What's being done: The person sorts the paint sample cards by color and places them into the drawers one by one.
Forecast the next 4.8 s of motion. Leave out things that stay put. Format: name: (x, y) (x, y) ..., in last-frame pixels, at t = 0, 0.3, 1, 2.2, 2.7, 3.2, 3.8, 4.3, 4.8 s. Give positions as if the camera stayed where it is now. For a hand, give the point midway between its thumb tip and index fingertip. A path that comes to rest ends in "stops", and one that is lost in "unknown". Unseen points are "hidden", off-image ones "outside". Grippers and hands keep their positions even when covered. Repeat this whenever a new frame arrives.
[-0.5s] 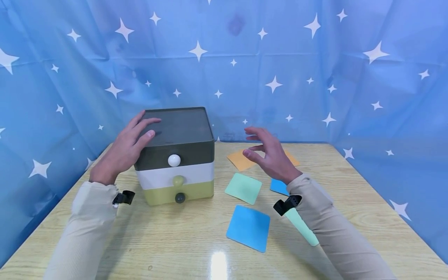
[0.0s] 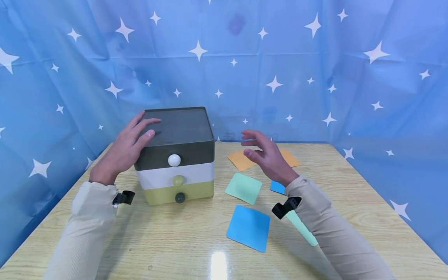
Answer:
right hand: (247, 140) (244, 144) (239, 149) (201, 171) (186, 172) (178, 167) (173, 164) (173, 162) (173, 166)

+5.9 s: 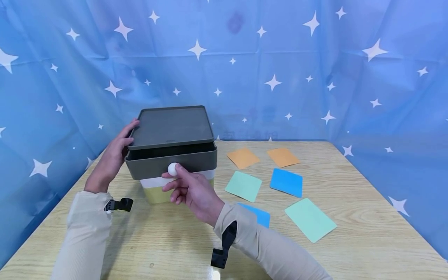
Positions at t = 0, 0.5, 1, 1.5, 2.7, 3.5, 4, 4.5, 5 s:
dark gray drawer with white knob: (172, 160) (172, 162) (172, 166) (171, 169) (170, 174) stops
right hand: (173, 172) (173, 174) (172, 178) (170, 183) (169, 192) (178, 205) (226, 231) (248, 182) (247, 182)

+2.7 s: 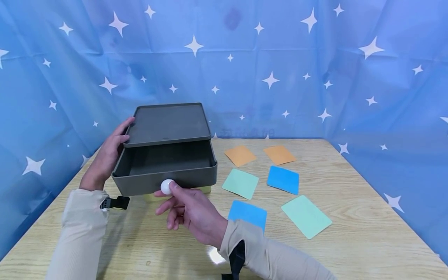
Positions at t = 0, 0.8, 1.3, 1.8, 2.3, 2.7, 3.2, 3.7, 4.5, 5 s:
mint green paint sample card: (241, 183) (241, 183) (241, 183) (241, 183) (239, 178) (239, 178) (239, 175) (239, 174) (238, 158) (238, 146)
right hand: (166, 190) (175, 204) (223, 229) (246, 180) (245, 180) (245, 182) (246, 179) (246, 178) (247, 165) (247, 152)

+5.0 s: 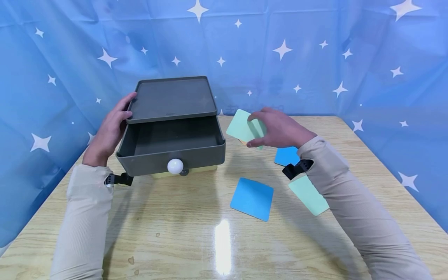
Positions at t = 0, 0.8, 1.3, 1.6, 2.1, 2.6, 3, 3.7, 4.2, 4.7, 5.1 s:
mint green paint sample card: (246, 128) (244, 109) (235, 96) (227, 96) (216, 104) (200, 120) (195, 125) (189, 133) (188, 134) (186, 136) (184, 140)
right hand: (255, 133) (253, 115) (246, 104) (239, 105) (227, 114) (213, 128) (207, 133) (201, 140) (199, 140) (198, 139) (200, 136)

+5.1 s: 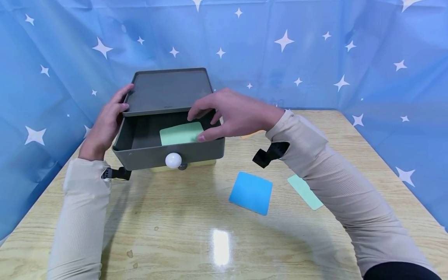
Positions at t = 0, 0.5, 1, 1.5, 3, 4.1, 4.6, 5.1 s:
mint green paint sample card: (307, 192) (307, 192) (307, 192) (307, 192) (307, 188) (308, 189) (309, 186) (302, 179)
right hand: (199, 131) (216, 122) (250, 123) (269, 144) (305, 193) (307, 196) (310, 194) (299, 186)

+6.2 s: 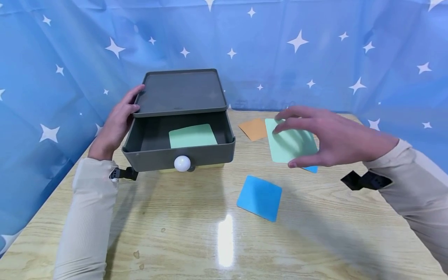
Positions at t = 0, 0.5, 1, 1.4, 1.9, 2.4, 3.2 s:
mint green paint sample card: (293, 142) (276, 128) (245, 125) (224, 127) (207, 127) (200, 133) (199, 135)
right hand: (287, 153) (273, 139) (241, 135) (222, 136) (204, 135) (196, 140) (193, 142)

